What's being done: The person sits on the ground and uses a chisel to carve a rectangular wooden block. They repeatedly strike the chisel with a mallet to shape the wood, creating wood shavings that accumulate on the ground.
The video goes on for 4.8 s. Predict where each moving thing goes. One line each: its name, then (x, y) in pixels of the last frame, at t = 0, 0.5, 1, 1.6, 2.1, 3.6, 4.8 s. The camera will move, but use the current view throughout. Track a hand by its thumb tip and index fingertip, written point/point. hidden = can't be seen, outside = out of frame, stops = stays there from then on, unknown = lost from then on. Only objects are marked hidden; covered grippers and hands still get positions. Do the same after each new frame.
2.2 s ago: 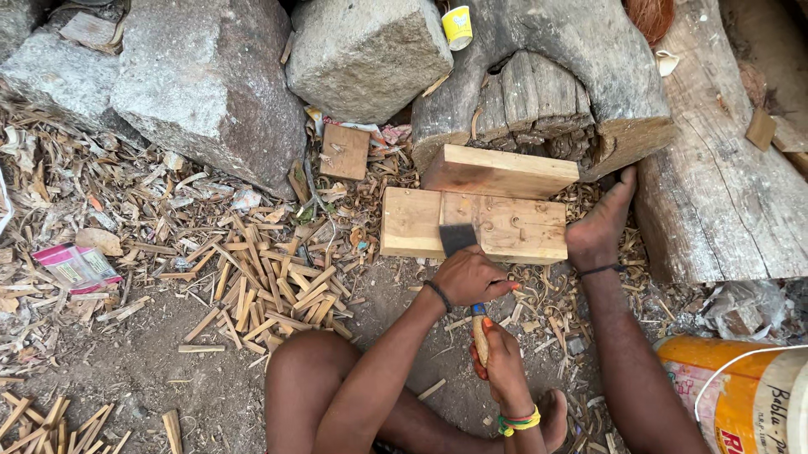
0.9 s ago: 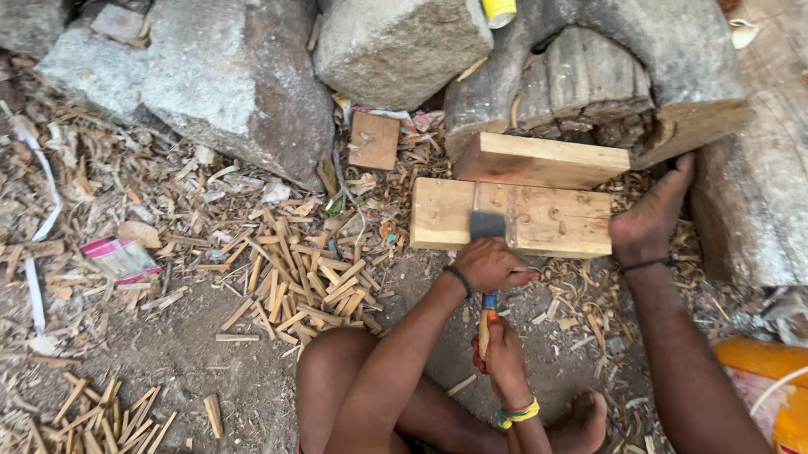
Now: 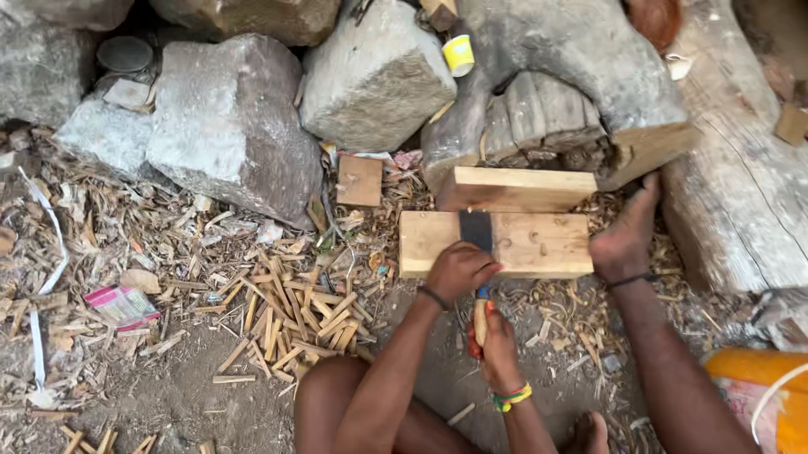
wide chisel with wooden handle: (481, 285) (532, 305) (526, 305) (508, 313) (486, 318) (536, 284) (498, 314)
left hand: (501, 263)/(489, 263) (462, 254)/(456, 227) (461, 248)/(452, 228) (483, 255)/(467, 214) (529, 305)/(507, 299) (474, 262)/(464, 251) (520, 294)/(516, 257)
right hand: (576, 216)/(648, 162) (592, 222)/(650, 169) (600, 229)/(652, 170) (566, 222)/(652, 169) (589, 218)/(651, 168) (607, 229)/(659, 174) (602, 228)/(649, 165)

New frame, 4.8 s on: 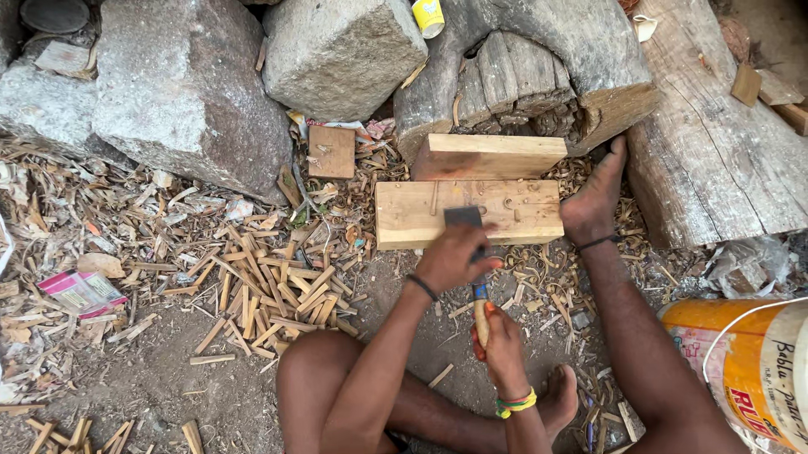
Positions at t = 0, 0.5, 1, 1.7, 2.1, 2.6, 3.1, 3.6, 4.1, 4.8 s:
wide chisel with wooden handle: (478, 284) (464, 285) (462, 270) (556, 291) (529, 278) (582, 263) (549, 223) (544, 232) (535, 244) (533, 255)
thin wooden stick: (434, 199) (434, 199) (434, 199) (434, 199) (436, 216) (192, 431) hidden hidden hidden hidden
left hand: (499, 263)/(494, 227) (499, 256)/(489, 256) (497, 240)/(490, 243) (440, 221)/(420, 200) (416, 229)/(410, 221) (201, 430)/(190, 436) (176, 411)/(152, 418) (234, 336)/(230, 329) (267, 308)/(248, 307) (253, 307)/(243, 307)
right hand: (574, 194)/(618, 128) (575, 189)/(616, 128) (568, 193)/(614, 132) (552, 201)/(646, 139) (573, 202)/(629, 140) (496, 200)/(500, 179) (553, 242)/(533, 249) (554, 254)/(533, 262) (545, 264)/(524, 273) (540, 276)/(520, 283)

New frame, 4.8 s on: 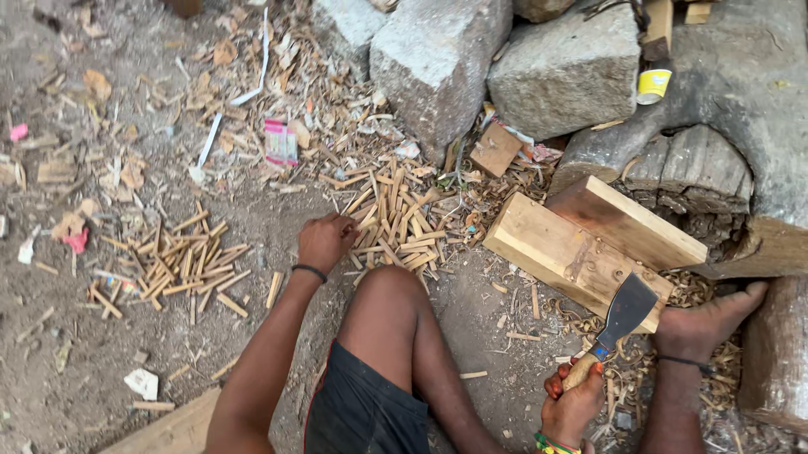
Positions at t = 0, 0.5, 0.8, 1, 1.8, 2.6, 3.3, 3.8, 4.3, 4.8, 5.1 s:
wide chisel with wooden handle: (603, 343) (569, 346) (558, 347) (559, 347) (551, 342) (545, 344) (558, 347) (550, 341) (532, 337) (526, 335) (526, 335)
thin wooden stick: hidden (509, 232) (547, 248) (544, 242) (547, 242) (540, 246) (535, 240) (536, 245) (549, 243) stops
left hand: (360, 233)/(353, 229) (503, 252)/(488, 245) (543, 259)/(529, 251) (547, 250)/(528, 246) (533, 261)/(535, 240) (536, 235)/(545, 237) (529, 250)/(519, 241) (544, 238)/(515, 238) (577, 337)/(581, 313) (576, 344)/(552, 330) (577, 343)/(554, 328)
right hand: (601, 365)/(576, 361) (565, 372)/(544, 369) (552, 372)/(533, 370) (552, 369)/(533, 370) (546, 370)/(528, 370) (541, 370)/(524, 372) (552, 371)/(535, 369) (546, 366)/(527, 367) (530, 365)/(510, 368) stops

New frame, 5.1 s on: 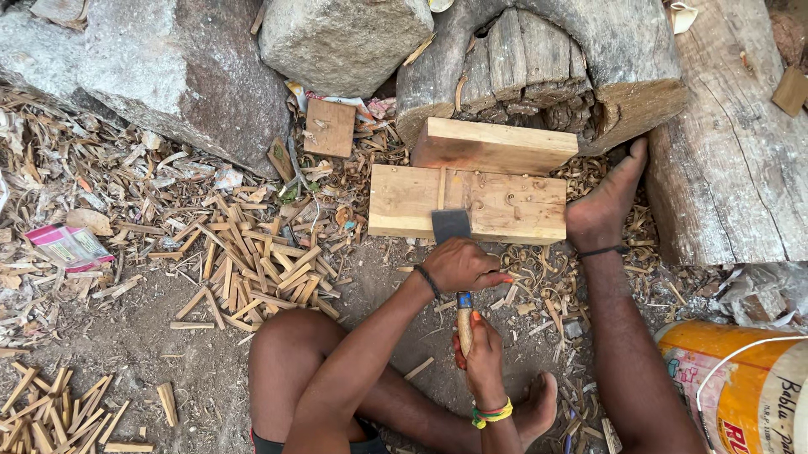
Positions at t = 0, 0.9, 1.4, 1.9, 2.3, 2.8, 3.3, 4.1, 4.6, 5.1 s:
wide chisel with wooden handle: (462, 291) (453, 278) (455, 248) (529, 286) (474, 285) (475, 291) (473, 289) (462, 289) (466, 258) (468, 246)
left hand: (508, 282)/(484, 274) (502, 262)/(489, 258) (509, 225)/(488, 220) (481, 246)/(469, 234) (511, 276)/(501, 262) (515, 283)/(491, 282) (511, 280)/(491, 279) (506, 274)/(493, 270) (508, 240)/(501, 240) (475, 228)/(460, 230)
right hand: (479, 316)/(458, 325) (459, 303)/(441, 318) (554, 188)/(594, 161) (559, 187)/(644, 146) (580, 190)/(642, 142) (578, 190)/(641, 132) (571, 187)/(642, 136) (591, 160)/(639, 123) (573, 170)/(635, 128) (567, 180)/(645, 130)

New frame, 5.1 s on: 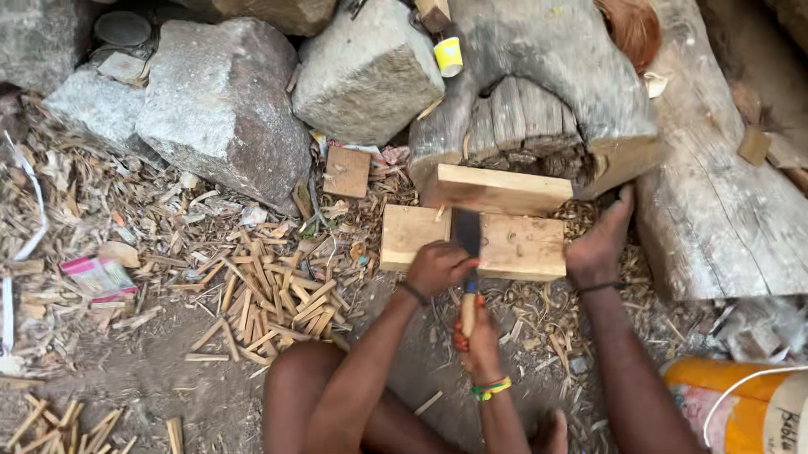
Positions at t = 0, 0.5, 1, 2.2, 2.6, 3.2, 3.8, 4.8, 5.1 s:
wide chisel with wooden handle: (470, 280) (495, 311) (495, 312) (456, 318) (458, 284) (493, 288) (495, 312) (463, 317) (456, 321)
left hand: (475, 264)/(461, 267) (444, 249)/(438, 229) (442, 248)/(433, 228) (497, 293)/(482, 294) (498, 258)/(483, 260) (469, 266)/(459, 261) (441, 245)/(437, 232) (496, 298)/(486, 292) (487, 295)/(487, 290)
right hand: (559, 221)/(624, 180) (568, 227)/(628, 187) (570, 232)/(624, 185) (574, 233)/(619, 182) (579, 203)/(623, 165) (565, 230)/(621, 189) (573, 237)/(624, 186) (568, 220)/(622, 185) (570, 233)/(621, 182)

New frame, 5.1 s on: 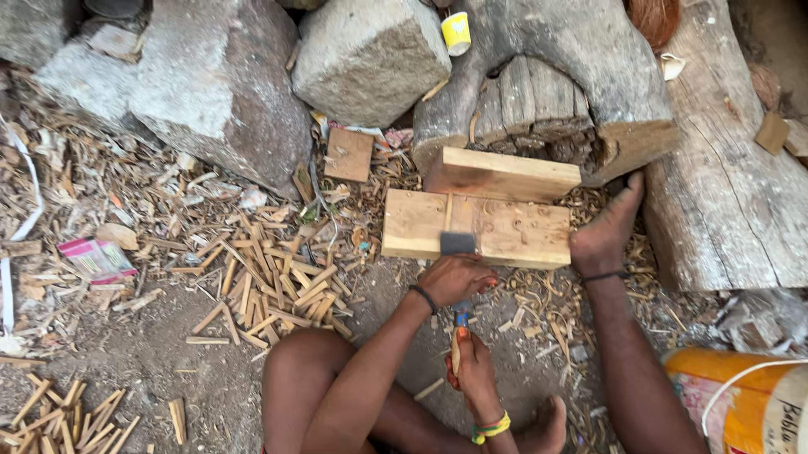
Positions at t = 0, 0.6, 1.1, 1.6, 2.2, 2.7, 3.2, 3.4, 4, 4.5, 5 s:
wide chisel with wooden handle: (461, 309) (462, 281) (469, 261) (511, 298) (496, 298) (488, 299) (479, 307) (478, 307) (468, 304) (466, 280) (484, 273)
left hand: (492, 282)/(492, 277) (492, 251)/(494, 249) (500, 230)/(497, 223) (458, 246)/(452, 216) (453, 234)/(443, 220) (502, 267)/(494, 223) (525, 300)/(516, 283) (522, 299)/(512, 284) (504, 278)/(525, 260) (495, 247)/(512, 239) (525, 260)/(526, 255)

